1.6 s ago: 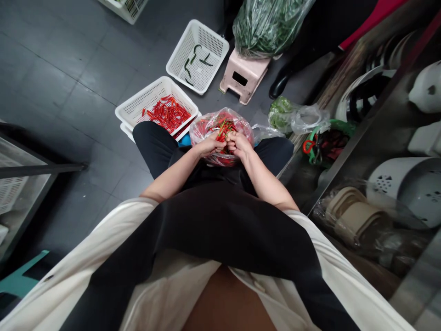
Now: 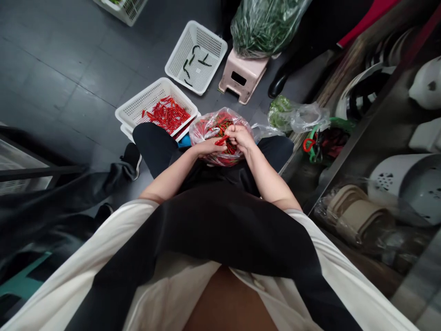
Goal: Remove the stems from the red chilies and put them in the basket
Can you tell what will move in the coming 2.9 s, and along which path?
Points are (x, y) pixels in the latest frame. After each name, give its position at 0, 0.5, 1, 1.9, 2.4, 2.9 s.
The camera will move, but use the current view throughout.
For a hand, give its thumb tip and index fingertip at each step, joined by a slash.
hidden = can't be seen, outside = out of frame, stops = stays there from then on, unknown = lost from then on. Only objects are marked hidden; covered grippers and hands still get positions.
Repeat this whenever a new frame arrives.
handful of red chilies: (220, 142) (207, 134) (210, 127) (212, 121) (201, 123) (212, 125)
left hand: (229, 150)/(222, 147) (213, 122)/(218, 130) (216, 120)/(217, 126) (222, 128)/(218, 129) (214, 128)/(209, 129) (226, 128)/(219, 130)
right hand: (221, 132)/(230, 133) (218, 136)/(223, 142) (221, 133)/(224, 138) (222, 130)/(226, 128) (219, 146)/(220, 145) (227, 135)/(231, 139)

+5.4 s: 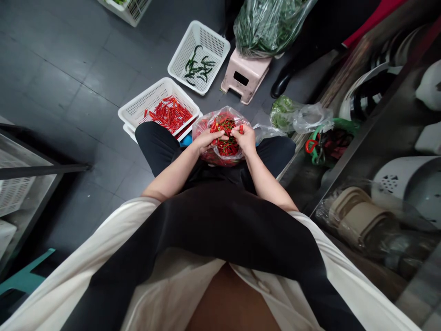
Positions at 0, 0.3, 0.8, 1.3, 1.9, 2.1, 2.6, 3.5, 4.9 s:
handful of red chilies: (214, 128) (215, 128) (218, 130) (220, 134) (211, 131) (219, 135) (146, 114) hidden hidden
left hand: (227, 132)/(224, 135) (223, 133)/(220, 128) (227, 137)/(225, 134) (221, 144)/(224, 137) (221, 136)/(221, 132) (225, 141)/(222, 139) (159, 113)/(145, 107) (216, 142)/(219, 140) (217, 132)/(217, 133)
right hand: (230, 130)/(229, 131) (233, 135)/(233, 135) (228, 131)/(233, 131) (225, 134)/(229, 133) (231, 128)/(232, 135) (222, 125)/(218, 130) (230, 140)/(230, 139) (226, 139)/(229, 138) (221, 136)/(222, 141)

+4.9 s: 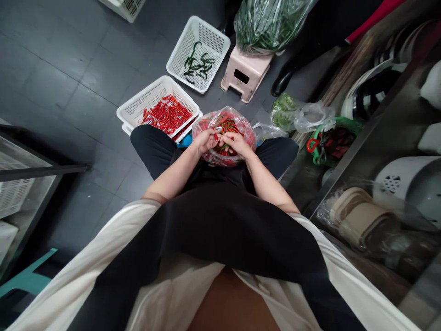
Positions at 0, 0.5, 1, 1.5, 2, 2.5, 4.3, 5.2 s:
handful of red chilies: (215, 137) (221, 134) (217, 138) (213, 143) (225, 136) (223, 135) (221, 137) (222, 140)
left hand: (218, 133)/(217, 133) (231, 135)/(228, 134) unknown
right hand: (221, 136)/(222, 142) (225, 127)/(225, 136) (227, 141)/(228, 139) (224, 155)/(227, 152) (229, 135)/(235, 136) (228, 131)/(232, 133) (230, 129)/(231, 137) (229, 133)/(233, 139)

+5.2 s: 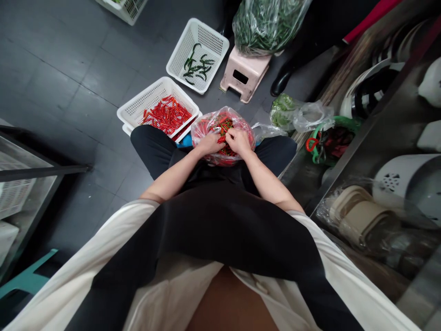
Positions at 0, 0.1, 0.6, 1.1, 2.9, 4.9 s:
handful of red chilies: (221, 139) (222, 138) (213, 140) (220, 136) (209, 132) (220, 137)
left hand: (224, 145)/(223, 145) (225, 143)/(223, 144) (223, 129)/(223, 134) (224, 141)/(224, 138) (221, 132)/(217, 130) (226, 143)/(223, 143)
right hand: (228, 133)/(232, 138) (230, 131)/(233, 136) (218, 138)/(223, 142) (228, 137)/(229, 137) (229, 137)/(230, 141) (226, 134)/(226, 127)

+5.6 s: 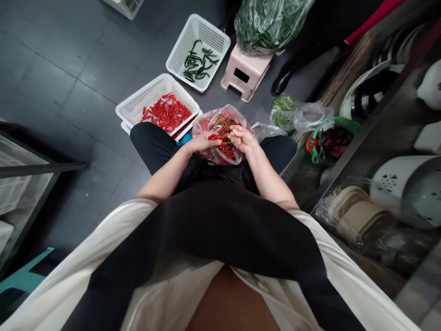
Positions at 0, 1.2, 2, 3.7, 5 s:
handful of red chilies: (214, 137) (147, 115) hidden hidden hidden
left hand: (223, 144)/(221, 142) (160, 126)/(141, 107) (221, 146)/(224, 145) (220, 131)/(221, 130) unknown
right hand: (230, 131)/(230, 129) (240, 153)/(242, 144) (235, 140)/(234, 137) (225, 131)/(228, 134) (220, 136)/(221, 139)

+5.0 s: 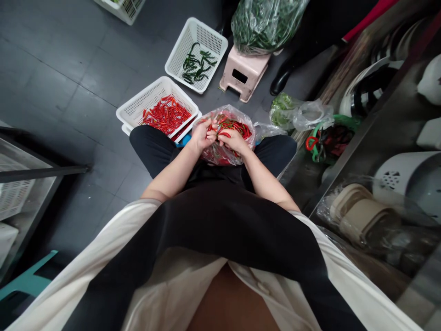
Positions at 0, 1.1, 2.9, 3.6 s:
right hand: (218, 136)/(220, 139) (233, 114)/(228, 126) (234, 138)/(234, 133) (220, 136)/(224, 141)

